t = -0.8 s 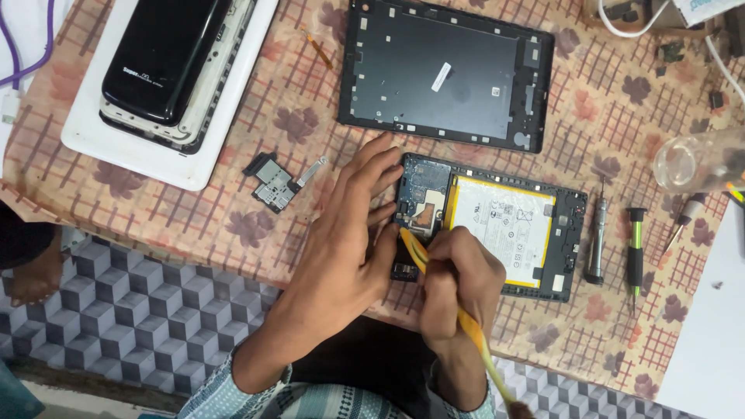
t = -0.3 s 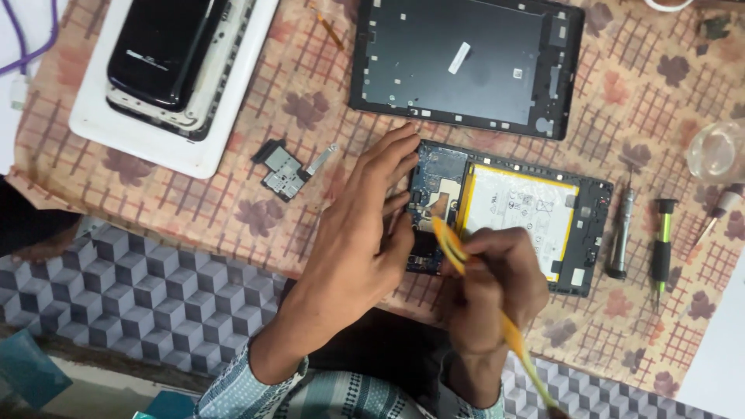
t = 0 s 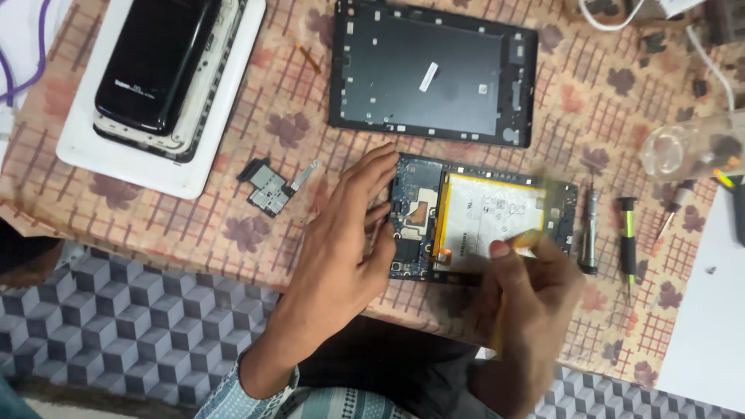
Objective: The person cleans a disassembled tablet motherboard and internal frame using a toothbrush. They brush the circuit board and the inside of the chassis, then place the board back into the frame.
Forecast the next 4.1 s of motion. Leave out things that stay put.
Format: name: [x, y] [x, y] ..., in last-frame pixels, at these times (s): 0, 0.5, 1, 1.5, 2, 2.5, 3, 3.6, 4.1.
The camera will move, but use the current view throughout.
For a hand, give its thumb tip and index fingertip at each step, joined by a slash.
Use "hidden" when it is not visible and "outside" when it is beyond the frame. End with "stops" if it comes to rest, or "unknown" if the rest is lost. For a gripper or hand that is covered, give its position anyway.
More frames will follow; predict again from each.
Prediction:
yellow-orange toothbrush: [516, 254] [560, 209] stops
silver precision screwdriver with black cap: [589, 226] [589, 226] [642, 244] [529, 250] [478, 257] [450, 304] [422, 312] [433, 316] [445, 313]
left hand: [390, 225]/[392, 150] [393, 230]/[399, 161] [402, 242]/[401, 184] [404, 252]/[400, 223] [438, 239]/[442, 217] [383, 210]/[392, 187] [387, 213]/[391, 198] [376, 225]/[394, 210] [378, 229]/[397, 210]
right hand: [505, 240]/[506, 237] [656, 253]/[674, 250] [640, 262]/[644, 257] [574, 262]/[541, 250] [502, 263]/[488, 253] [434, 279]/[460, 297] [410, 293]/[422, 281] [426, 286]/[434, 279] [435, 283]/[440, 273]

